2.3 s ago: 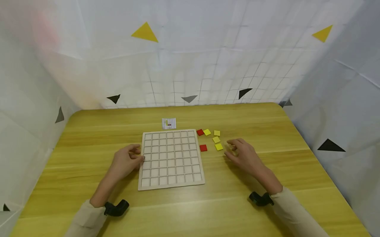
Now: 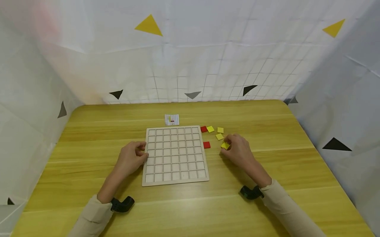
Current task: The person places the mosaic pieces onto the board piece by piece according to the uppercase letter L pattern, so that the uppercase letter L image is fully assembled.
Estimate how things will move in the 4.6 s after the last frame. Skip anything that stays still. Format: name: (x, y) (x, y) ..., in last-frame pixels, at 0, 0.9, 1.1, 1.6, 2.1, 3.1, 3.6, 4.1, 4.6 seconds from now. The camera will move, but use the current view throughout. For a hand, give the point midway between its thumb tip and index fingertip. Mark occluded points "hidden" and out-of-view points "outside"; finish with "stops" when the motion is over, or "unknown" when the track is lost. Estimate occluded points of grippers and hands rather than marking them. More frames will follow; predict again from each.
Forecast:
yellow square mosaic tile: (225, 145) (214, 151) (212, 152) (204, 153) (197, 154) (184, 148) (175, 145) (170, 142) (168, 139)
right hand: (227, 147) (216, 151) (214, 153) (206, 155) (199, 155) (186, 149) (177, 145) (172, 143) (170, 139)

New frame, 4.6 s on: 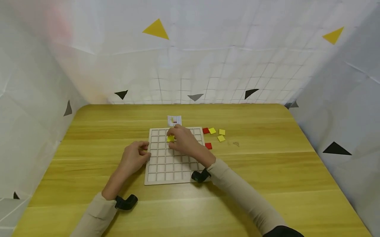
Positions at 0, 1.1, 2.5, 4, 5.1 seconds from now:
right hand: (173, 140) (171, 139) (175, 138) (197, 162) (223, 156)

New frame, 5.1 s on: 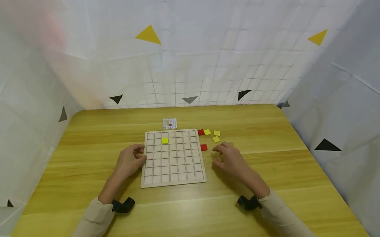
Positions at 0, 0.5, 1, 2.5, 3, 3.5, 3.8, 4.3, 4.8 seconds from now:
yellow square mosaic tile: (216, 140) (216, 140) (216, 140) (215, 139) (217, 139) (217, 141) (218, 143) (214, 148) (209, 154)
right hand: (217, 156) (221, 149) (221, 144) (218, 139) (219, 140) (220, 141) (219, 143) (216, 149) (210, 155)

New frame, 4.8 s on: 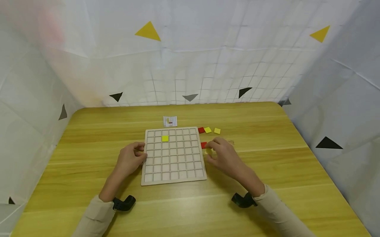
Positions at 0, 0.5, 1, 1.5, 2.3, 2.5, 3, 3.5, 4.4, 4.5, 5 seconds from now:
yellow square mosaic tile: (209, 152) (201, 157) (192, 158) (183, 156) (173, 153) (172, 151) (166, 149) (166, 145) stops
right hand: (211, 153) (203, 157) (193, 159) (185, 157) (174, 153) (173, 152) (168, 150) (168, 146) stops

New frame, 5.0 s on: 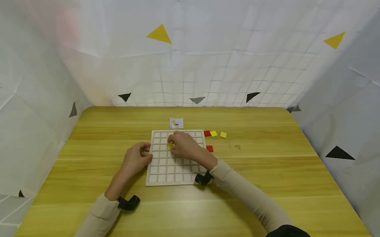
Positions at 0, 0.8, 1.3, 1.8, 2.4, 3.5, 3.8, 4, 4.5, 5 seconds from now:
right hand: (174, 146) (182, 154) (189, 158) (198, 162) (207, 164) (223, 153) (224, 150) (226, 148) (228, 144) (230, 138)

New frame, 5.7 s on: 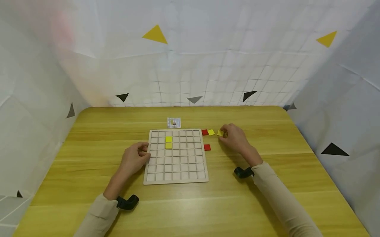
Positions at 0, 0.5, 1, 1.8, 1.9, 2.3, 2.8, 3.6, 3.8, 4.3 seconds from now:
yellow square mosaic tile: (220, 133) (221, 133) (220, 134) (223, 134) (223, 135) (224, 137) (224, 141) (222, 148) (221, 150) (216, 153)
right hand: (224, 134) (222, 133) (222, 133) (225, 135) (225, 136) (226, 138) (226, 142) (224, 149) (223, 151) (218, 154)

